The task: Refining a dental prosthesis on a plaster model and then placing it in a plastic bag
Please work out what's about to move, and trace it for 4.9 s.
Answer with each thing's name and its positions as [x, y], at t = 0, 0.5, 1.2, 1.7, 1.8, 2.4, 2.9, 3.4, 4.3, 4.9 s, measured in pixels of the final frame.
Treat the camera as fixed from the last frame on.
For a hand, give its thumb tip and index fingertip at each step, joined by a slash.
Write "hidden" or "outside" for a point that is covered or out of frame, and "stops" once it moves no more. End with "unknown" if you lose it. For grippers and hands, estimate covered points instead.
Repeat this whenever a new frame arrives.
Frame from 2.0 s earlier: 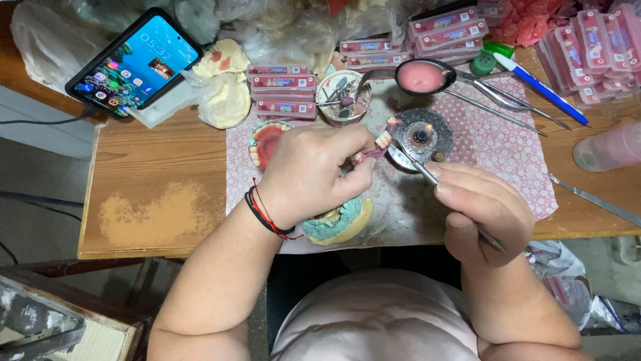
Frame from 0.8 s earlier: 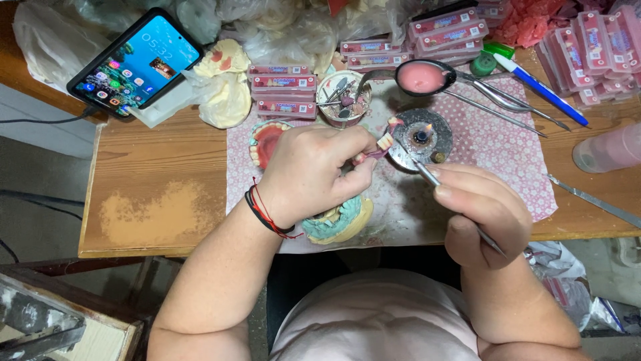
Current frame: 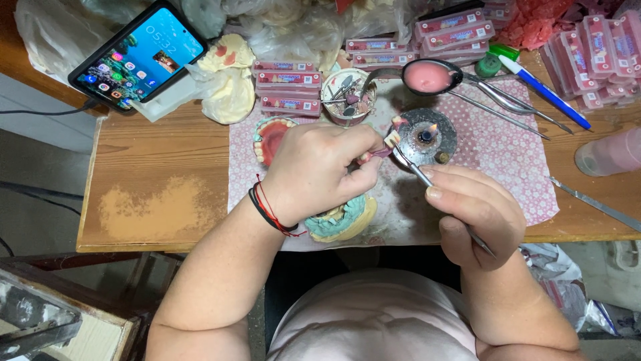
metal wax carving tool: [441, 197] [445, 197] [440, 199] [447, 199] [448, 198] [495, 177] [528, 131] [489, 152] [503, 156] [503, 156]
pink partial denture: [389, 143] [389, 143] [389, 143] [390, 143] [390, 143] [395, 148] [404, 138] [366, 163] [335, 226] [335, 229]
articulator with plaster dental models: [335, 212] [335, 212] [335, 212] [335, 212] [335, 212] [335, 212] [335, 212] [335, 212] [335, 212] [313, 203]
left hand: [367, 156]/[367, 153] [367, 158]/[371, 152] [369, 157]/[371, 152] [372, 156]/[371, 151] [372, 157]/[372, 149] [372, 157]/[374, 154] [384, 160]/[377, 139] [352, 185]/[343, 164] [327, 232]/[325, 215] [333, 241]/[338, 213]
right hand: [449, 221]/[432, 196] [453, 225]/[437, 198] [452, 224]/[433, 201] [458, 225]/[440, 199] [460, 222]/[443, 199] [508, 198]/[491, 175] [528, 144]/[515, 116] [493, 155]/[487, 146] [365, 248]/[353, 169] [361, 245]/[353, 186]

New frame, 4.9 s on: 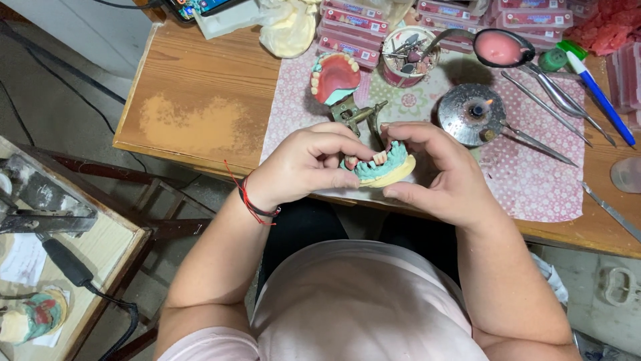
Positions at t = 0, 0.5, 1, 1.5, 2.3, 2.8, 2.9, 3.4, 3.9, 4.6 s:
pink partial denture: [378, 158] [379, 163] [380, 164] [381, 164] [384, 181] [384, 181] [384, 181] [384, 181] [396, 177] [404, 203]
articulator with plaster dental models: [363, 128] [361, 130] [365, 130] [367, 130] [368, 132] [373, 146] [371, 146] [369, 142] [386, 159] [392, 171]
left hand: [362, 181]/[373, 157] [375, 192]/[377, 159] [373, 189]/[376, 161] [375, 193]/[379, 160] [328, 85]/[342, 62] [338, 118]/[351, 78] [337, 121]/[350, 81] [345, 125]/[347, 78] [370, 173]/[374, 130] [397, 215]/[408, 142]
right hand: [386, 193]/[393, 134] [386, 192]/[390, 141] [385, 195]/[395, 136] [383, 195]/[398, 133] [383, 194]/[419, 128] [380, 210]/[417, 141] [380, 209]/[416, 141] [383, 204]/[417, 140] [392, 202]/[427, 138] [397, 221]/[441, 160]

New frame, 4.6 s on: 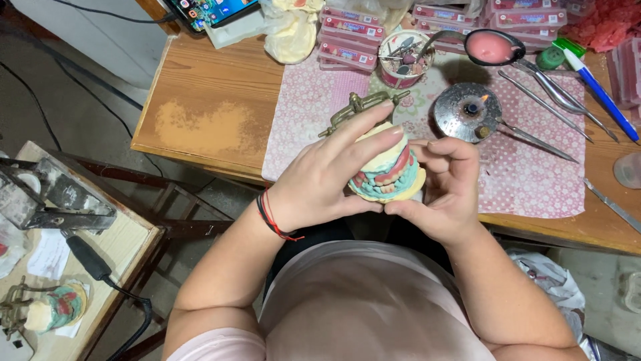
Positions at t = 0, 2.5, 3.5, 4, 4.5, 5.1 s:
articulator with plaster dental models: [383, 162] [315, 122] [307, 117] stops
translucent plastic bag: hidden hidden hidden hidden outside [147, 281]
left hand: [390, 206]/[396, 134] [328, 156]/[334, 103] [296, 124]/[298, 78] unknown

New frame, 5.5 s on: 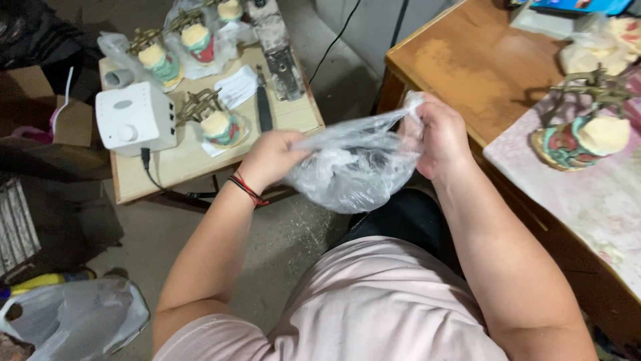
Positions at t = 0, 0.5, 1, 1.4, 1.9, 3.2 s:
articulator with plaster dental models: [589, 128] [589, 128] [589, 128] [589, 128] [589, 128] [640, 129]
translucent plastic bag: [356, 162] [352, 159] [312, 164] [350, 169] [345, 166] [498, 49]
left hand: [309, 155]/[310, 148] [314, 179]/[319, 160] [311, 136]/[320, 145] [328, 211]/[305, 186] [330, 220]/[306, 187] [448, 35]/outside
right hand: [414, 112]/[414, 109] [403, 122]/[400, 116] [348, 221]/[361, 222] [381, 188]/[389, 173] [389, 189]/[384, 153] [595, 168]/outside

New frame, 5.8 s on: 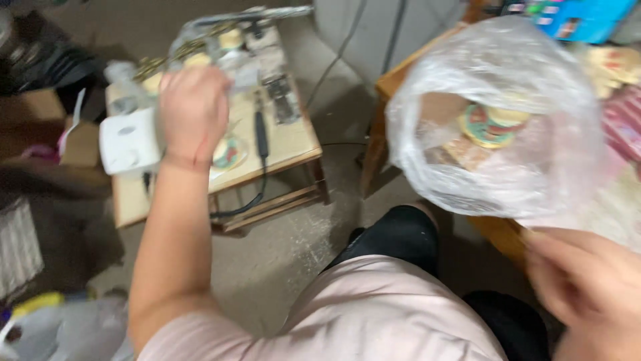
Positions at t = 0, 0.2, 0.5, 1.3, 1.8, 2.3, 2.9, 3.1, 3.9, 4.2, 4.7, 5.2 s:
translucent plastic bag: [496, 118] [496, 118] [496, 118] [536, 141] [535, 138] [496, 156] [472, 142] [471, 144] [463, 128] [462, 119] [467, 132] [471, 122]
white paper slip: [238, 72] [400, 191] [535, 198] [547, 145] [554, 112] stops
left hand: [209, 84]/[218, 91] [393, 210]/[378, 213] [484, 152]/[491, 126] [549, 62]/[558, 76] [433, 195]/[432, 119] [390, 139]/[409, 145] [394, 98]/[396, 108] [392, 92]/[389, 109] [415, 101]/[417, 141] [428, 92]/[446, 100] [431, 110]/[425, 114] [447, 98]/[429, 97]
right hand: [533, 246]/[532, 237] [448, 250]/[444, 215] [551, 210]/[530, 183] [519, 82]/[514, 86] [547, 219]/[638, 168] [584, 250]/[586, 248] [523, 212]/[550, 212] [524, 230]/[531, 237] [453, 94]/[448, 82] [451, 75]/[452, 69] [447, 99]/[445, 68] [447, 131]/[445, 92]

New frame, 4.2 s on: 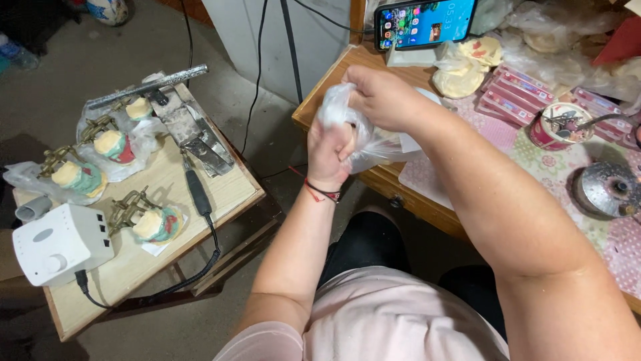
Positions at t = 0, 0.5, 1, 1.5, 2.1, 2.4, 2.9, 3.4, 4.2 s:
articulator with plaster dental models: [400, 132] [400, 132] [400, 132] [400, 132] [400, 132] [410, 131] [357, 207] [302, 215] [316, 220]
translucent plastic bag: [369, 135] [377, 145] [373, 140] [377, 139] [394, 133] [404, 127] [335, 219] [274, 226] [292, 226]
white paper slip: [419, 120] [419, 120] [419, 120] [419, 120] [419, 120] [400, 112] [318, 231] [254, 231] [275, 229]
left hand: [329, 122]/[347, 124] [341, 134]/[336, 139] [346, 123]/[331, 126] [366, 181]/[354, 191] [387, 142]/[388, 125] [406, 121]/[387, 85] [362, 245]/[341, 182] [294, 235]/[288, 195] [304, 233]/[301, 197]
right hand: [345, 101]/[346, 95] [349, 123]/[340, 95] [359, 150]/[343, 118] [357, 79]/[374, 96] [435, 77]/[454, 88] [419, 123]/[416, 103] [368, 218]/[370, 193] [323, 216]/[318, 191] [319, 218]/[321, 185]

